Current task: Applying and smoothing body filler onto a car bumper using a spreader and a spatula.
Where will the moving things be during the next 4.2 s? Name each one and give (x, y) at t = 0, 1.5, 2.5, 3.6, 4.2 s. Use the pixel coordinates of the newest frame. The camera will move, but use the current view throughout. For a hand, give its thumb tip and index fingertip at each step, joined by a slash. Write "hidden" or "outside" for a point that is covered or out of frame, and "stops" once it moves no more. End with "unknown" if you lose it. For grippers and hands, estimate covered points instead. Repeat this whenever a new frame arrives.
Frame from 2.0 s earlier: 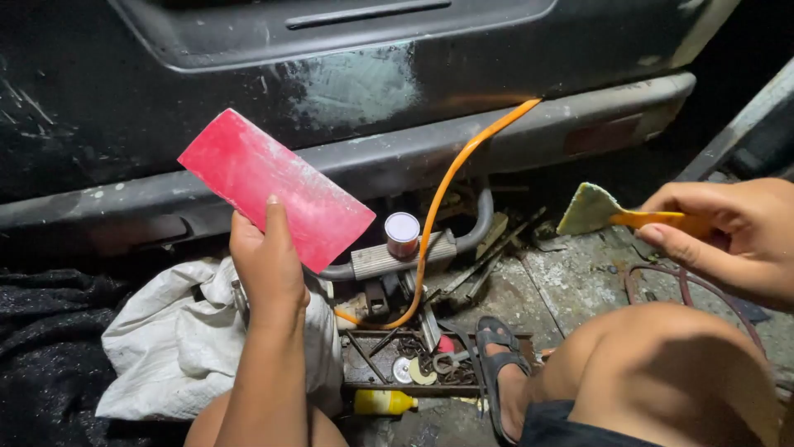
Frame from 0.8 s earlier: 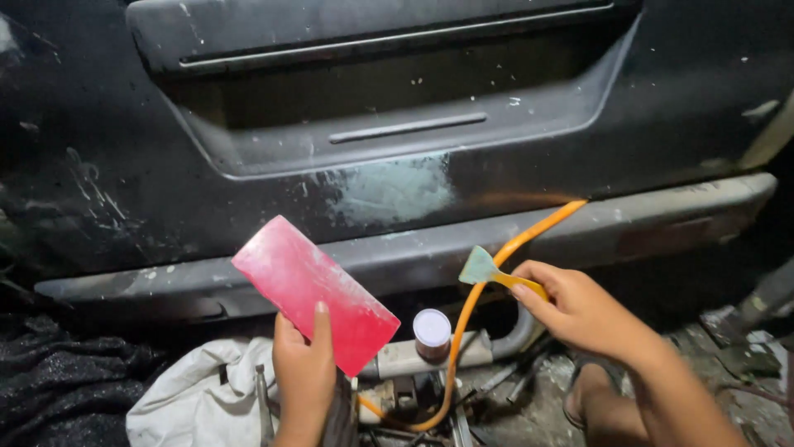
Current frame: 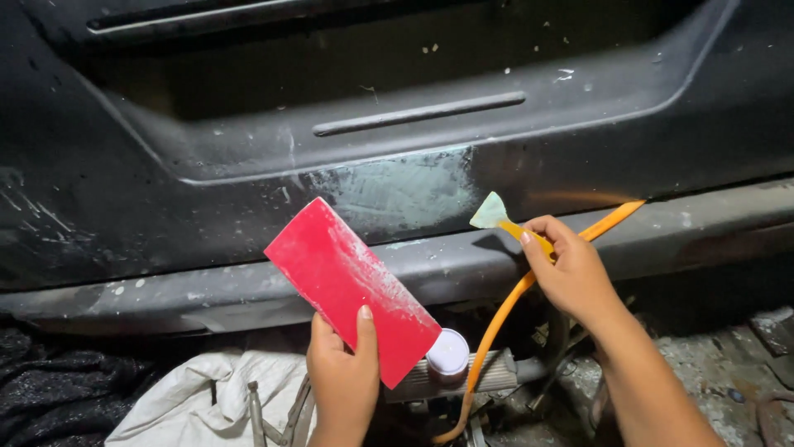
red rectangular spreader: (354, 292) (336, 304) (325, 308) (354, 316) (355, 318)
small yellow-handled spatula: (509, 226) (495, 215) (503, 209) (498, 210) (495, 211)
left hand: (364, 312)/(354, 302) (344, 328)/(340, 324) (335, 333)/(327, 325) (365, 345)/(355, 335) (365, 346)/(355, 332)
right hand: (526, 238)/(521, 244) (514, 223)/(515, 229) (512, 219)/(510, 223) (506, 218)/(504, 223) (505, 218)/(503, 223)

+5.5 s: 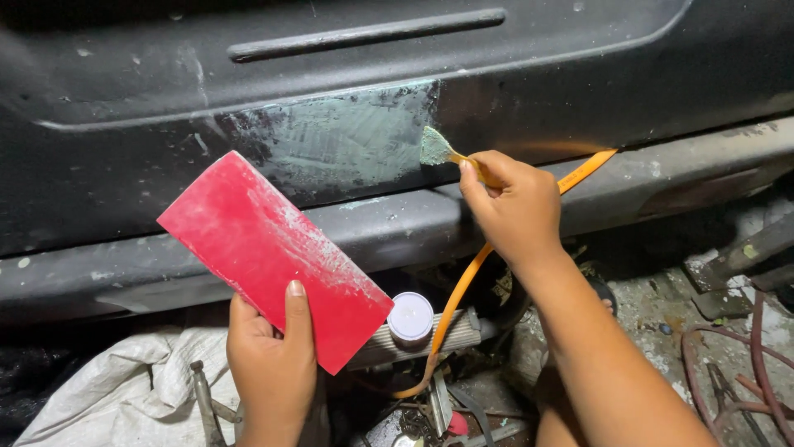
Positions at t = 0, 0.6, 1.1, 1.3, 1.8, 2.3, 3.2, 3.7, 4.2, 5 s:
red rectangular spreader: (275, 261) (270, 259) (269, 262) (267, 264) (266, 267) (262, 268) (252, 274) (250, 274) (248, 274) (234, 267)
small yellow-handled spatula: (457, 158) (451, 159) (444, 162) (442, 161) (439, 160) (429, 162) (418, 165) (409, 167) (405, 168) (399, 205)
left hand: (293, 286)/(282, 277) (285, 284)/(275, 273) (284, 287)/(274, 275) (284, 289)/(274, 279) (282, 290)/(272, 277) (279, 292)/(269, 281) (270, 300)/(259, 286) (267, 301)/(256, 287) (265, 300)/(254, 289) (254, 296)/(240, 279)
right hand: (469, 167)/(465, 178) (463, 168)/(460, 178) (455, 173)/(453, 182) (456, 171)/(453, 179) (451, 170)/(448, 178) (440, 173)/(439, 182) (429, 176)/(428, 186) (418, 177)/(417, 187) (413, 177)/(414, 186) (411, 217)/(407, 215)

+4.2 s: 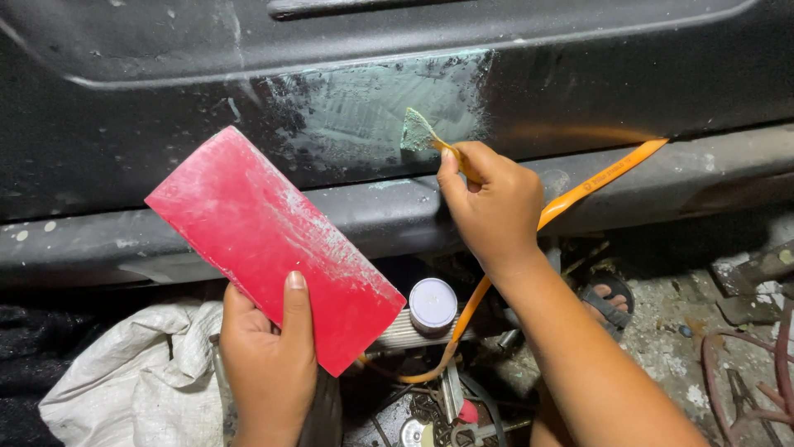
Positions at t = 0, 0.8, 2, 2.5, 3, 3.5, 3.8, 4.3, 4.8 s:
red rectangular spreader: (275, 250) (262, 242) (319, 244) (306, 252) stops
small yellow-handled spatula: (442, 147) (433, 186) (494, 161) (469, 170) (463, 171) (458, 172) (456, 171) (450, 171) (445, 170)
left hand: (292, 277)/(281, 265) (282, 272)/(267, 254) (335, 273)/(325, 263) (325, 284)/(312, 266) stops
right hand: (450, 157)/(450, 167) (445, 200)/(440, 197) (499, 168)/(498, 175) (473, 179)/(473, 180) (469, 178)/(471, 188) (464, 179)/(463, 186) (462, 176)/(463, 187) (455, 178)/(456, 190) (450, 176)/(453, 189)

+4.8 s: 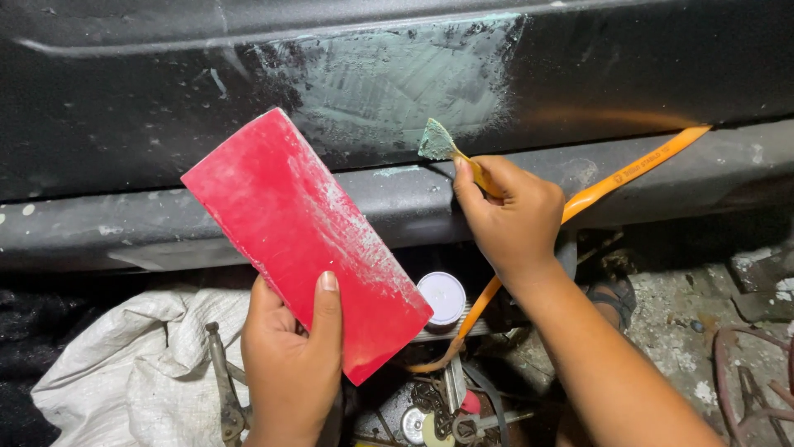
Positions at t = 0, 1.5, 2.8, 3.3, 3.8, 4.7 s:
red rectangular spreader: (308, 243) (288, 245) (239, 264) (216, 268) (192, 257) (340, 349)
small yellow-handled spatula: (458, 156) (431, 152) (383, 155) (368, 148) (358, 196) (566, 268)
left hand: (325, 278)/(314, 259) (307, 281)/(296, 260) (264, 304)/(251, 275) (242, 307)/(231, 278) (215, 295)/(205, 271) (326, 344)/(330, 313)
right hand: (464, 163)/(467, 178) (437, 159)/(443, 174) (388, 162)/(396, 179) (374, 156)/(384, 175) (361, 203)/(369, 214) (596, 291)/(552, 264)

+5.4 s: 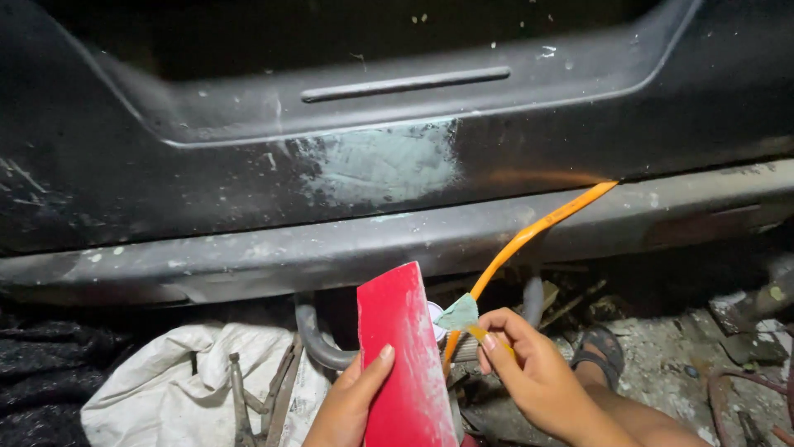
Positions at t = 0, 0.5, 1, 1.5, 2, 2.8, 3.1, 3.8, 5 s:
red rectangular spreader: (404, 366) (394, 371) (381, 368) (387, 365) (395, 368) (408, 372) (419, 373) stops
small yellow-handled spatula: (476, 330) (463, 336) (438, 339) (440, 341) (446, 342) (451, 338) (456, 339) (458, 339) (462, 338)
left hand: (388, 348)/(406, 342) (382, 365)/(392, 349) (367, 361)/(376, 344) (371, 360)/(381, 340) (379, 361)/(390, 343) (404, 379)/(410, 361) (417, 390)/(417, 358) stops
right hand: (487, 339)/(474, 338) (470, 346)/(461, 347) (455, 354)/(440, 339) (455, 353)/(439, 334) (459, 354)/(445, 333) (459, 351)/(451, 326) (464, 353)/(454, 328) (456, 357)/(440, 340) (462, 356)/(461, 369)

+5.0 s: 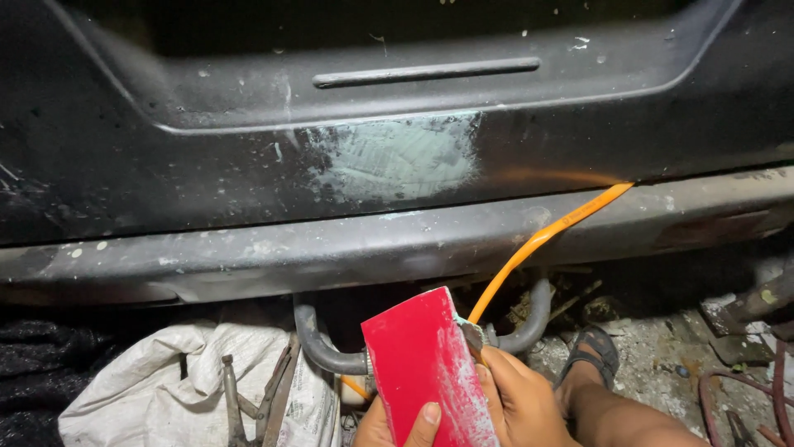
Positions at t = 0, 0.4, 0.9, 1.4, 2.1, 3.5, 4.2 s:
red rectangular spreader: (432, 390) (431, 389) (435, 392) (412, 370) (416, 403) (426, 411) (424, 385)
small yellow-handled spatula: (478, 349) (476, 349) (477, 347) (500, 341) (537, 327) (498, 357) (488, 345)
left hand: (436, 406)/(431, 369) (436, 406)/(432, 367) (441, 407)/(438, 369) (400, 378)/(412, 355) (396, 406)/(410, 375) (419, 405)/(423, 395) (412, 362)/(423, 350)
right hand: (479, 368)/(475, 381) (478, 370)/(478, 384) (477, 385)/(463, 361) (511, 356)/(487, 347) (550, 339)/(536, 341) (508, 368)/(492, 362) (498, 354)/(479, 351)

